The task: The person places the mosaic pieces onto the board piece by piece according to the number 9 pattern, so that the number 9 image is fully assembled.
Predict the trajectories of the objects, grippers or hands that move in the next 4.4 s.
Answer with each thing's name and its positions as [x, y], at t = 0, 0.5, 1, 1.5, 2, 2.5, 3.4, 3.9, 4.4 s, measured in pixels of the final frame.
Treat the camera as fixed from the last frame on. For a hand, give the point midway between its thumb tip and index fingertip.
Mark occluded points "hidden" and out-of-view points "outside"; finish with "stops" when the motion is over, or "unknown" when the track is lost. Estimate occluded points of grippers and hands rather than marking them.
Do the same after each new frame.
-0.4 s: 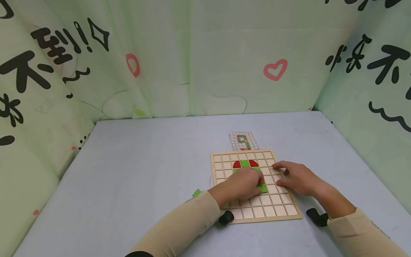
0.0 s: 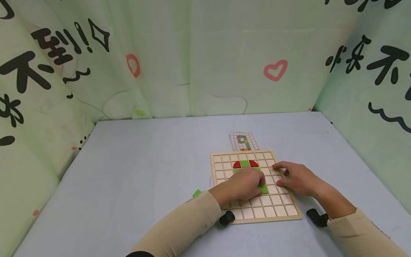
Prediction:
left hand: [266, 188] [266, 187] [265, 187] [261, 184] [241, 184] [221, 182] [203, 193] stops

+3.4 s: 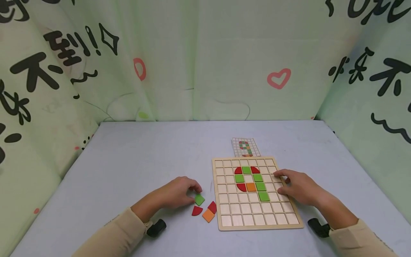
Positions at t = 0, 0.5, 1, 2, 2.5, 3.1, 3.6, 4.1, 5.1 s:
green square tile: [199, 200] [200, 200] [200, 197] [205, 194] [219, 194] [231, 196] [240, 197] [251, 203] [264, 206]
left hand: [204, 197] [206, 197] [205, 196] [208, 194] [221, 193] [233, 194] [242, 195] [253, 201] [265, 203]

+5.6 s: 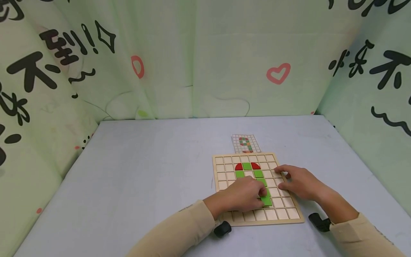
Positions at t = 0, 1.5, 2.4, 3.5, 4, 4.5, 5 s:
left hand: [267, 199] [269, 199] [269, 198] [263, 194] [252, 191] [242, 191] [229, 191]

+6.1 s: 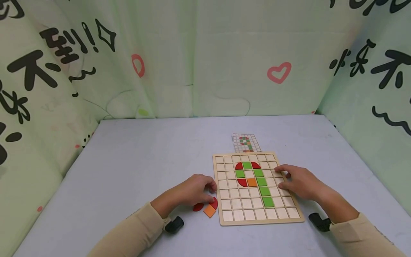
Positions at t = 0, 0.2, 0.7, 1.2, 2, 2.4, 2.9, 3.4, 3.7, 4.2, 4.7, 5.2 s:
red quarter-circle tile: [214, 203] [214, 203] [214, 203] [214, 199] [213, 196] [212, 195] [211, 194] [211, 193] [212, 190] [227, 190] [242, 195] [252, 202]
left hand: [220, 196] [221, 197] [221, 199] [220, 195] [221, 196] [218, 194] [217, 193] [215, 193] [217, 189] [230, 190] [245, 194] [255, 201]

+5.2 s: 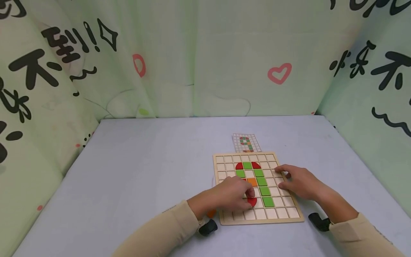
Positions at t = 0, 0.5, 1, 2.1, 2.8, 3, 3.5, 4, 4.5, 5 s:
red quarter-circle tile: [252, 202] [259, 209] [266, 213] [271, 213] stops
left hand: [255, 201] [263, 208] [268, 212] [273, 212] [274, 212] [274, 212] [277, 211] [271, 205] [256, 199] [240, 193]

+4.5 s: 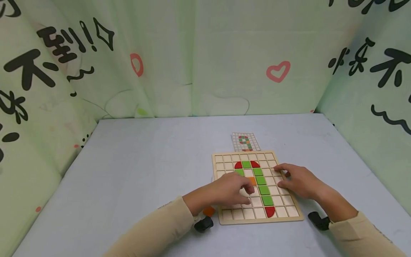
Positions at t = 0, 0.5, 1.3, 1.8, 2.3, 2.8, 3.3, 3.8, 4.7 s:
orange square tile: [209, 211] [209, 211] [209, 211] [209, 211] [210, 209] [209, 205] [221, 204] [238, 206] [251, 209]
left hand: [255, 198] [239, 193] [224, 193] [216, 205] [213, 206] [213, 203] [225, 203] [241, 205] [254, 208]

